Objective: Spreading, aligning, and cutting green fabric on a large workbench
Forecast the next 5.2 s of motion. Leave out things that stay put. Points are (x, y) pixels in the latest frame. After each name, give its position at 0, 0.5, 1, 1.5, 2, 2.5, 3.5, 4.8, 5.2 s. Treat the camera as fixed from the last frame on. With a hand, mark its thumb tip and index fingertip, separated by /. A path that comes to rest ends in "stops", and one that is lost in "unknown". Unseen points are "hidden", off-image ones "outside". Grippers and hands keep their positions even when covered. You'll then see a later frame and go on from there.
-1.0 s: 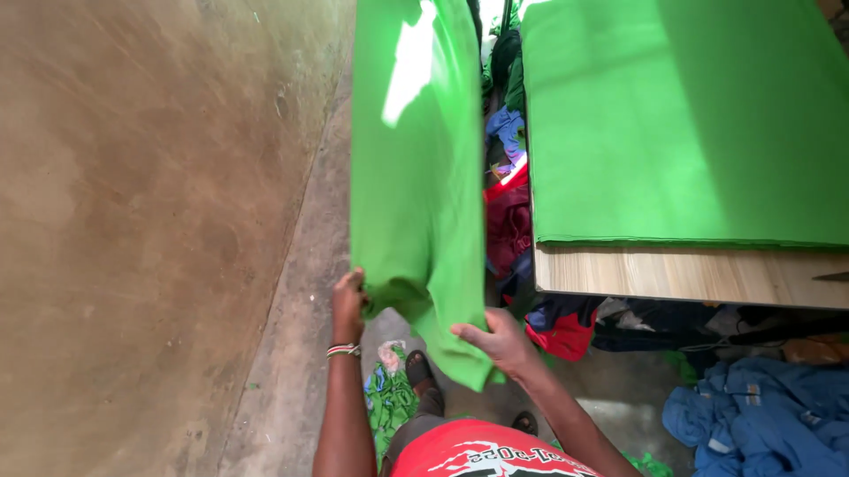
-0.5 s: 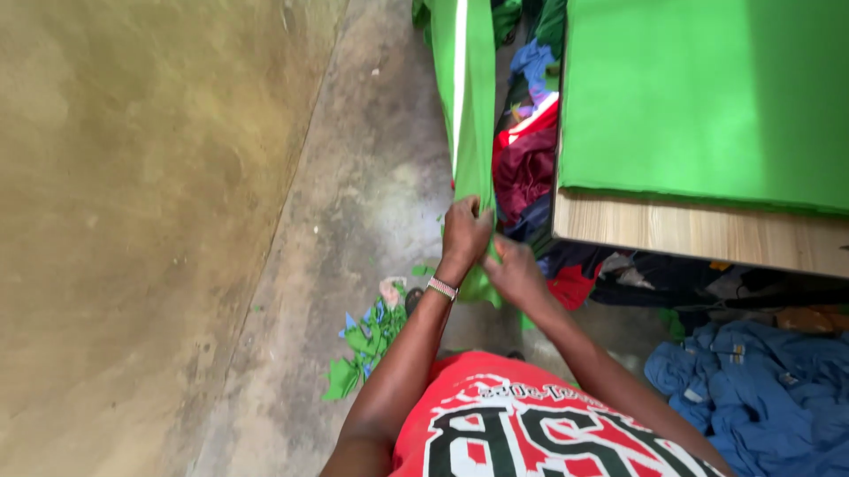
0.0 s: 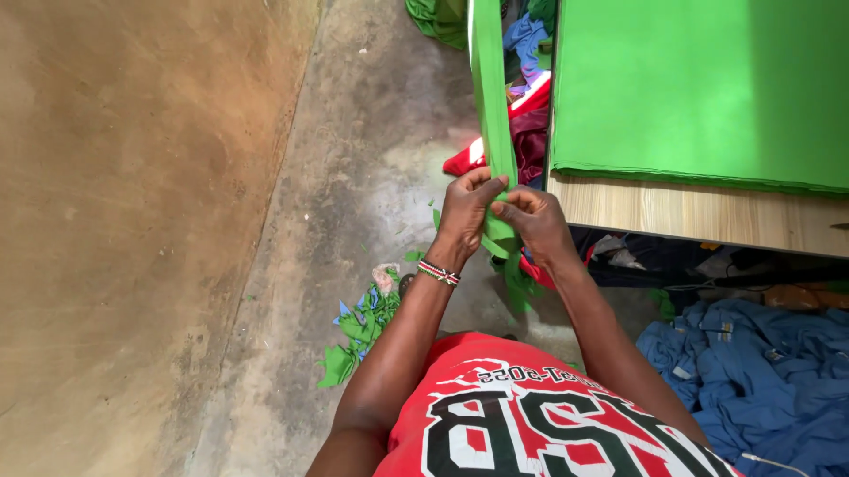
green fabric sheet: (492, 106) (479, 75) (485, 81) (463, 66) (467, 69) (469, 75) (435, 70) outside outside
left hand: (508, 178)/(504, 174) (498, 180)/(496, 177) (439, 174)/(448, 173) (458, 174)/(454, 177) (483, 180)/(479, 183) (476, 173)/(479, 171) (444, 162)/(450, 158) outside outside
right hand: (492, 206)/(498, 209) (491, 199)/(492, 201) (545, 159)/(556, 154) (486, 203)/(487, 198) (490, 188)/(493, 186) (488, 187)/(490, 181) (446, 170)/(446, 165) (430, 171)/(424, 169) (486, 170)/(488, 170)

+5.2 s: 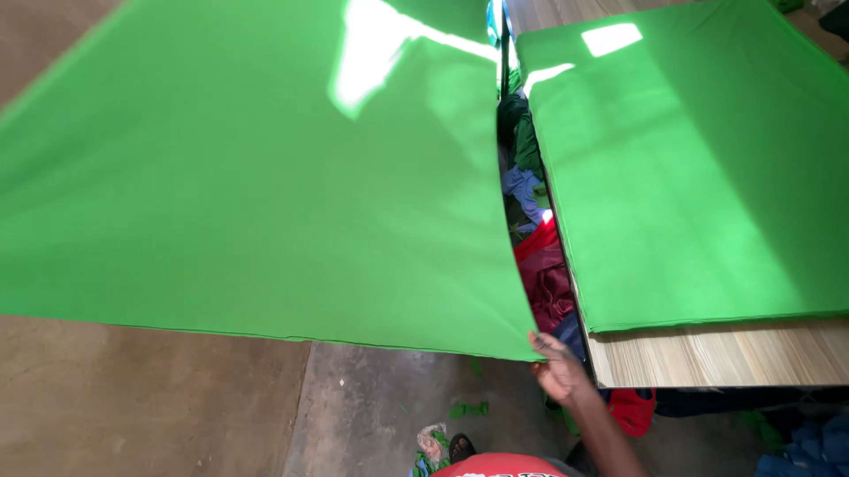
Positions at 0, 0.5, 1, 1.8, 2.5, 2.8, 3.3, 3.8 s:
green fabric sheet: (279, 179) (561, 178) (656, 137) (700, 153) (705, 180) (696, 186) (707, 194) (735, 162)
left hand: (5, 282)/(13, 301) (295, 282)/(292, 283) (491, 271)/(485, 270) (558, 304)/(556, 306) (567, 314)/(566, 315) (565, 313)/(565, 315) (605, 268)/(578, 254) (622, 271)/(597, 242)
right hand: (532, 339)/(532, 333) (809, 303)/(816, 307) outside outside outside outside outside outside

